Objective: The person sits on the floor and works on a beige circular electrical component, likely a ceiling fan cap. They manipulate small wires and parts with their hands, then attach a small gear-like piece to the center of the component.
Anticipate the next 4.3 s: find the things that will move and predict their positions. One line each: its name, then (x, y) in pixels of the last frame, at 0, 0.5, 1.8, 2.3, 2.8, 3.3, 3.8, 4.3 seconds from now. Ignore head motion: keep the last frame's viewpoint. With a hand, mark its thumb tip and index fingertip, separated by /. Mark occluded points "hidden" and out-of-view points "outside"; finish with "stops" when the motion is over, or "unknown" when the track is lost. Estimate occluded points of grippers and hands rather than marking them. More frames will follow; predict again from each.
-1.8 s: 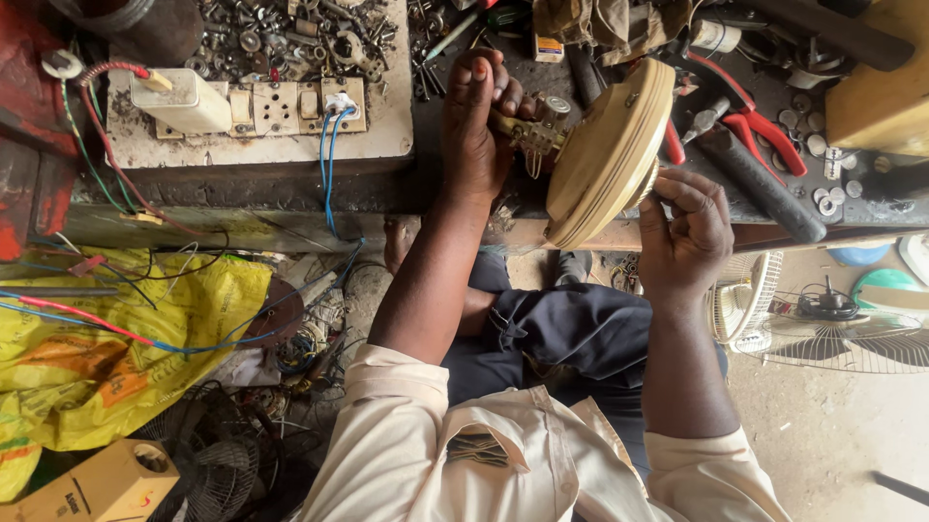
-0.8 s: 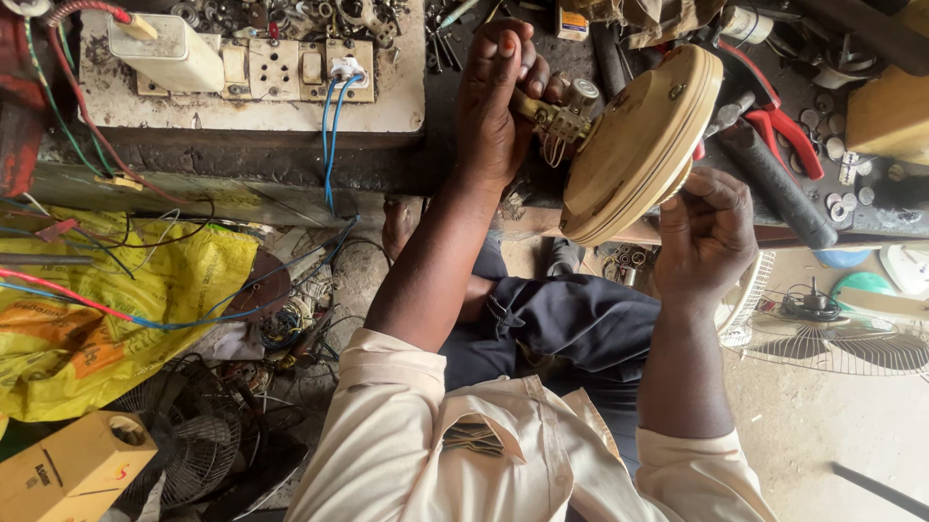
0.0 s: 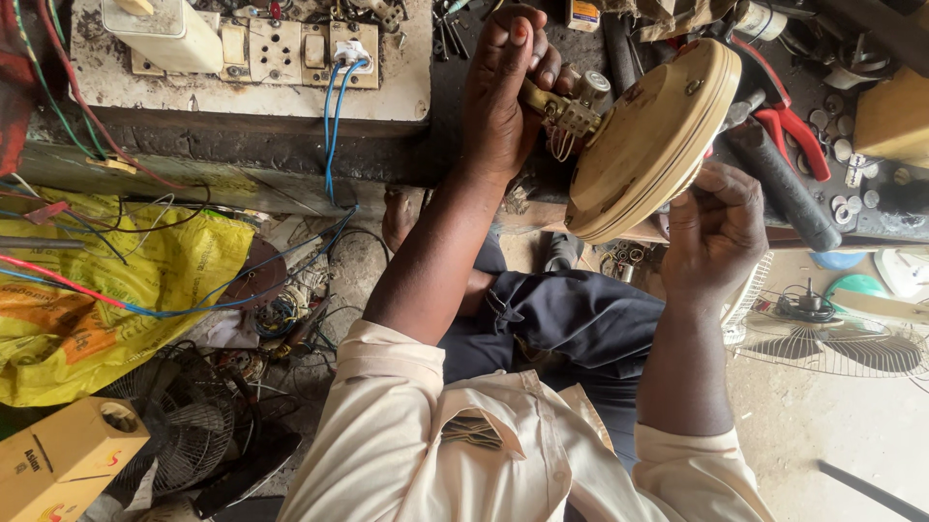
beige round ceiling fan motor housing: (652, 141) (670, 137) (669, 137) (684, 130) (664, 122) (617, 97) (594, 96) (610, 95)
small ribbed gold and cream cap: (688, 180) (694, 175) (681, 188) (716, 160) (707, 160) (805, 110) (810, 122) (810, 122)
left hand: (515, 37)/(539, 26) (522, 37)/(538, 24) (515, 41)/(538, 25) (521, 31)/(539, 20) (511, 16)/(528, 8) outside/(525, 5) outside outside
right hand: (676, 189)/(699, 181) (678, 187)/(699, 176) (711, 163)/(668, 171) (685, 189)/(713, 154) (651, 191)/(717, 151) (770, 132)/(822, 98) (624, 190)/(631, 178) (627, 190)/(632, 184)

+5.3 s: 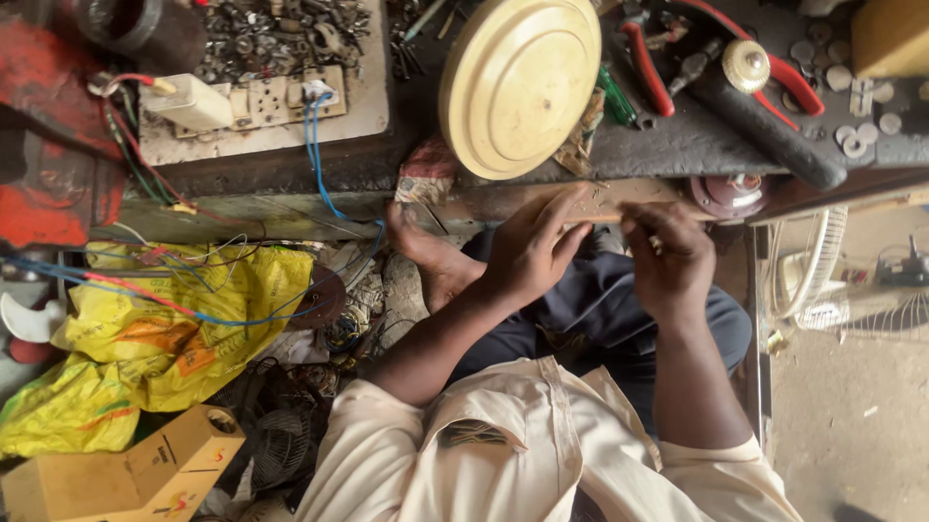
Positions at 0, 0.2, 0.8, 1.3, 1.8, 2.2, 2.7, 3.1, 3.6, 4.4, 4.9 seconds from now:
small thin screw-like piece: (602, 218) (593, 259) (589, 280) (596, 287) (591, 286) (584, 271) (574, 270) (537, 258) (555, 265) (544, 252) (555, 235)
left hand: (585, 227)/(579, 184) (587, 269)/(588, 237) (575, 276)/(581, 274) (577, 293)/(586, 287) (581, 289)/(578, 284) (570, 275)/(574, 275) (567, 273)/(564, 269) (533, 261)/(535, 256) (550, 266)/(554, 266) (542, 266)/(548, 243) (544, 240)/(548, 231)
right hand: (625, 223)/(626, 209) (598, 270)/(613, 250) (585, 296)/(599, 276) (613, 279)/(605, 279) (598, 291)/(599, 286) (578, 288)/(596, 260) (583, 276)/(586, 269) (545, 266)/(547, 260) (566, 266)/(564, 264) (554, 257)/(553, 246) (560, 240)/(571, 234)

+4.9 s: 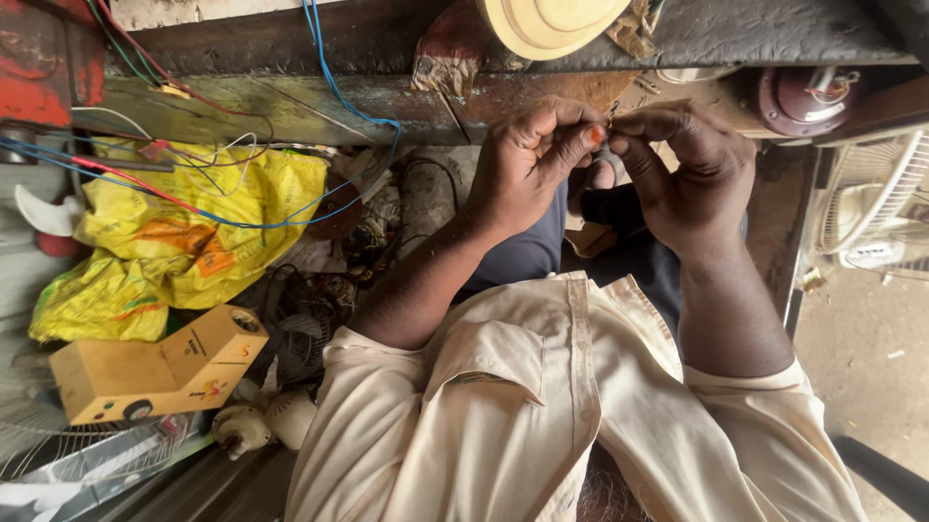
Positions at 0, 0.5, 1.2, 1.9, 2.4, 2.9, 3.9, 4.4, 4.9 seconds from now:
small thin screw-like piece: (607, 130) (601, 70) hidden hidden (620, 143) (610, 155) (591, 174) (577, 185) (574, 168)
left hand: (592, 136)/(597, 126) (600, 83)/(596, 83) (627, 124)/(626, 116) (630, 154)/(636, 111) (618, 149)/(612, 135) (614, 165)/(598, 163) (581, 204)/(585, 174) (570, 191)/(569, 178) (569, 149)/(575, 143)
right hand: (611, 138)/(628, 130) (609, 106)/(624, 76) (620, 111)/(633, 106) (634, 137)/(653, 141) (617, 161)/(629, 136) (607, 179)/(622, 162) (588, 203)/(600, 184) (574, 206)/(588, 192) (685, 183)/(689, 174)

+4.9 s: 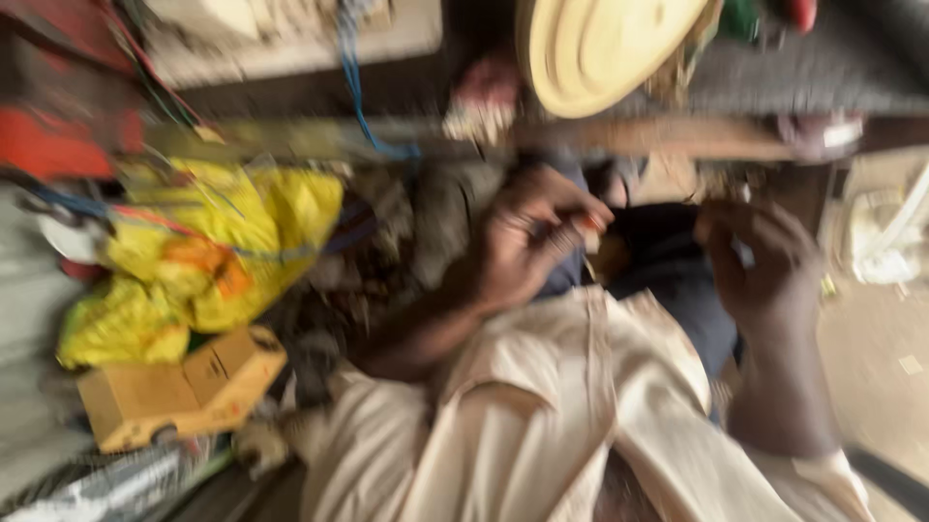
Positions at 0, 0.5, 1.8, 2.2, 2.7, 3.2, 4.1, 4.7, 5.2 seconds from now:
small thin screw-like piece: (592, 236) (627, 254) hidden (646, 251) hidden hidden (631, 254) (629, 249) (632, 243)
left hand: (587, 220)/(592, 212) (615, 254)/(629, 259) (587, 210)/(578, 206) (637, 270)/(635, 227) (634, 269)/(636, 251) (629, 277)/(623, 264) (626, 269)/(619, 263) (625, 267)/(621, 254) (628, 267)/(626, 247)
right hand: (694, 227)/(698, 218) (626, 269)/(636, 249) (638, 271)/(647, 273) (662, 252)/(670, 248) (640, 263)/(652, 260) (636, 265)/(634, 273) (632, 267)/(645, 263) (629, 259)/(647, 253) (628, 257)/(651, 251)

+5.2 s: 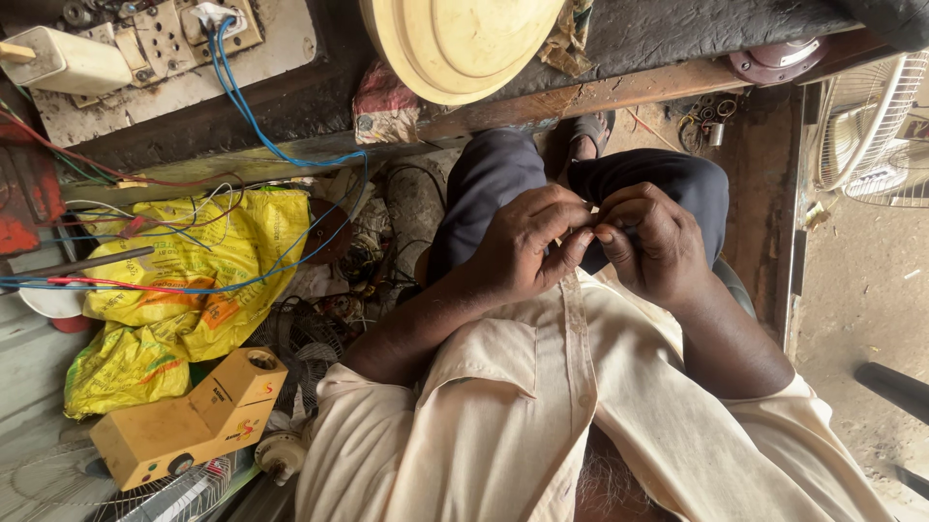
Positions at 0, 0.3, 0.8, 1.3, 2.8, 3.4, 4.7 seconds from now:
beige round ceiling fan motor housing: (463, 20) (463, 20) (463, 20) (463, 20) (463, 20) (463, 20) outside
small thin screw-like piece: (595, 212) (597, 217) (599, 195) (586, 182) (563, 191) hidden (568, 36)
left hand: (592, 236)/(588, 216) (596, 238)/(591, 217) (588, 211)/(593, 202) (583, 207)/(580, 178) (560, 195)/(550, 191) (489, 162)/(458, 119) (474, 122)/(418, 28)
right hand: (593, 227)/(616, 219) (596, 225)/(620, 220) (598, 220)/(606, 188) (593, 207)/(600, 197) (561, 210)/(574, 184) (589, 100)/(592, 99) (564, 37)/(577, 29)

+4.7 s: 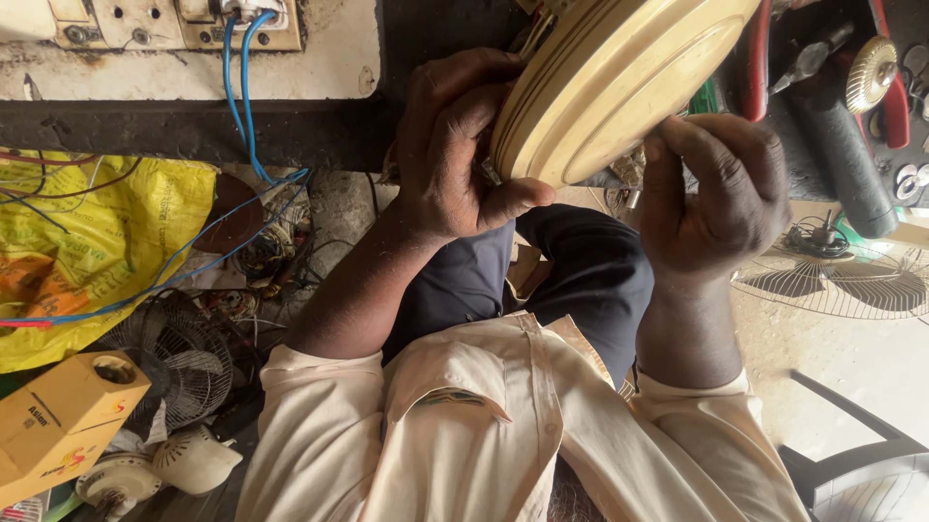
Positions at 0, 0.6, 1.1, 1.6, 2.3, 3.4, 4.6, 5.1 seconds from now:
beige round ceiling fan motor housing: (621, 65) (623, 62) (624, 71) (622, 72) (628, 76) (646, 34) (632, 48) (672, 7)
small thin screw-like piece: (658, 129) (668, 128) (673, 128) (667, 137) (665, 139) (663, 98) hidden hidden
left hand: (555, 205)/(513, 84) (559, 208)/(519, 84) (558, 210)/(521, 87) (557, 210)/(517, 87) (560, 210)/(521, 87) (554, 148)/(525, 37) (545, 147)/(503, 1) (573, 131)/outside
right hand: (652, 128)/(670, 126) (662, 140)/(683, 133) (666, 131)/(689, 131) (660, 147)/(686, 142) (655, 147)/(669, 147) (636, 153)/(679, 107) (678, 126)/(717, 99) (789, 71)/(820, 32)

